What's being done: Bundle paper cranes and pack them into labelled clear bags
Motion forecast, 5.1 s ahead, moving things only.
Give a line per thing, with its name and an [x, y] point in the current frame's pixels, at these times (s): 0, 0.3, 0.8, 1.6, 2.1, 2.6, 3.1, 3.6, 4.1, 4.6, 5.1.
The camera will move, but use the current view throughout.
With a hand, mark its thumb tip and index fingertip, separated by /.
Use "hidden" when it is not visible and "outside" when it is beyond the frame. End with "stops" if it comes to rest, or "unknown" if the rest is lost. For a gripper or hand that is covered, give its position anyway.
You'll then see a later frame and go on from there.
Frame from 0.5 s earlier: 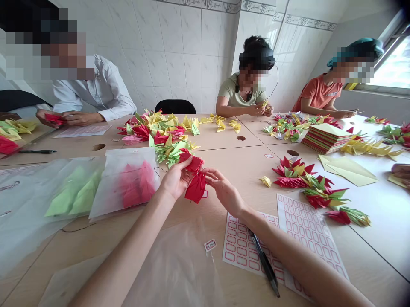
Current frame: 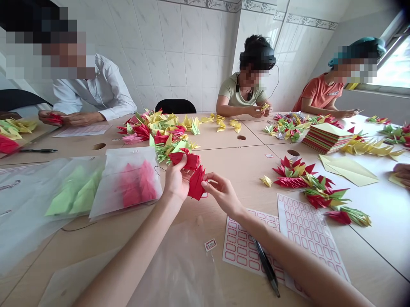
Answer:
string of red paper cranes: [192, 173] [192, 169] [190, 175] [185, 174] [186, 174] [191, 165] [194, 163] [194, 165] [192, 169] [195, 171] [199, 174]
left hand: [187, 156]/[189, 154] [190, 156]/[185, 154] [185, 157]/[179, 159] [179, 156]/[173, 159] [183, 156]/[173, 160] [189, 149]/[184, 148] [198, 154]/[192, 147] [198, 155]/[193, 149] [193, 152]/[189, 154] [200, 159]/[196, 154] [204, 162]/[198, 156]
right hand: [202, 185]/[200, 183] [203, 184]/[198, 189] [195, 196]/[200, 186] [196, 200]/[204, 202] [194, 197]/[197, 194] [204, 185]/[206, 189] [209, 188]/[212, 191] [206, 190]/[208, 192] [207, 191]/[211, 192] [206, 189]/[211, 191] [206, 181]/[214, 185]

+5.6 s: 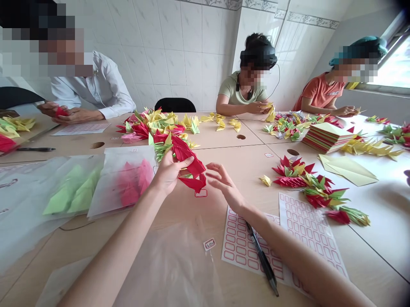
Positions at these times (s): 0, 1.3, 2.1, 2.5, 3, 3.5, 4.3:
string of red paper cranes: [190, 164] [188, 156] [192, 165] [193, 160] [187, 156] [189, 158] [191, 165]
left hand: [198, 158]/[190, 152] [192, 152]/[182, 138] [188, 158]/[189, 154] [195, 157]/[195, 151] [188, 149]/[182, 142] [191, 150]/[180, 142] [192, 154]/[185, 151]
right hand: [208, 180]/[207, 169] [208, 179]/[211, 177] [209, 176]/[207, 170] [209, 176]/[207, 165] [200, 187]/[204, 178] [207, 178]/[205, 181] [206, 185]/[202, 192]

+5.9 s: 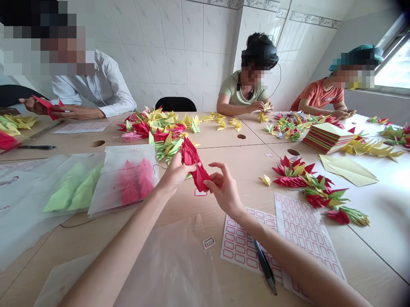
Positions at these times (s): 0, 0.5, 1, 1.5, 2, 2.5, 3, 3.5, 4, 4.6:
string of red paper cranes: [196, 165] [197, 166] [203, 172] [199, 179] [200, 176] [190, 170] [187, 191] [184, 206] [182, 197] [192, 190]
left hand: [201, 164]/[197, 156] [201, 156]/[198, 155] [208, 164]/[205, 162] [188, 151]/[196, 160] [199, 153]/[204, 162] [208, 166]/[210, 167] [207, 182]/[209, 189] [204, 209]/[198, 217] [203, 190]/[203, 199] [209, 180]/[209, 186]
right hand: [206, 182]/[208, 168] [205, 175]/[200, 180] [204, 178]/[205, 189] [199, 183]/[199, 191] [199, 180]/[199, 190] [215, 180]/[212, 155] [225, 169]/[223, 180] [208, 208]/[185, 183] [218, 173]/[220, 185] [230, 153]/[231, 165]

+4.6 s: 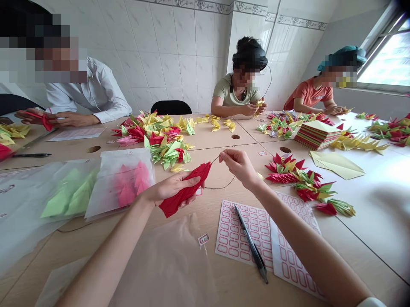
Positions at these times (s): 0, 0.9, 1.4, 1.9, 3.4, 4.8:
string of red paper cranes: [185, 189] [178, 175] [173, 170] [172, 172] [178, 174] [190, 169]
left hand: [201, 179]/[202, 185] [186, 159]/[192, 166] [174, 153]/[186, 153] [171, 154]/[181, 158] [174, 157]/[182, 160] [191, 157]/[192, 159]
right hand: [221, 153]/[222, 164] [209, 169]/[206, 177] [191, 194]/[191, 201] [186, 203]/[187, 209] [190, 203]/[187, 204] [198, 196]/[199, 202]

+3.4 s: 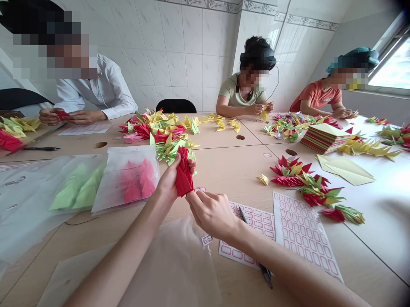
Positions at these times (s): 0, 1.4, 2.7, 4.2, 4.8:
string of red paper cranes: [184, 172] [196, 167] [217, 191] [214, 187] [203, 177]
left hand: [180, 155]/[189, 158] [198, 156]/[198, 158] [211, 166]/[222, 181] [221, 173]/[232, 173] [206, 163]/[210, 164]
right hand: [195, 202]/[192, 203] [204, 195]/[205, 202] [215, 169]/[218, 173] [227, 157]/[230, 163] [216, 170]/[216, 173]

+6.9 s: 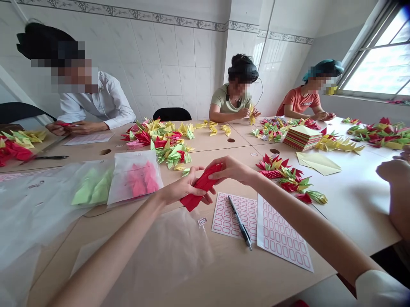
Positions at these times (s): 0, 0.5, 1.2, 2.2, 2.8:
string of red paper cranes: [202, 187] [203, 191] [219, 188] [239, 171] [230, 186]
empty labelled clear plastic bag: [153, 250] [153, 250] [153, 250] hidden [168, 230]
left hand: [208, 192]/[210, 171] [197, 194]/[197, 188] [187, 207]/[183, 185] unknown
right hand: [209, 178]/[205, 173] [215, 184]/[215, 182] [232, 186]/[233, 183] [251, 175]/[253, 171] [242, 181]/[243, 178]

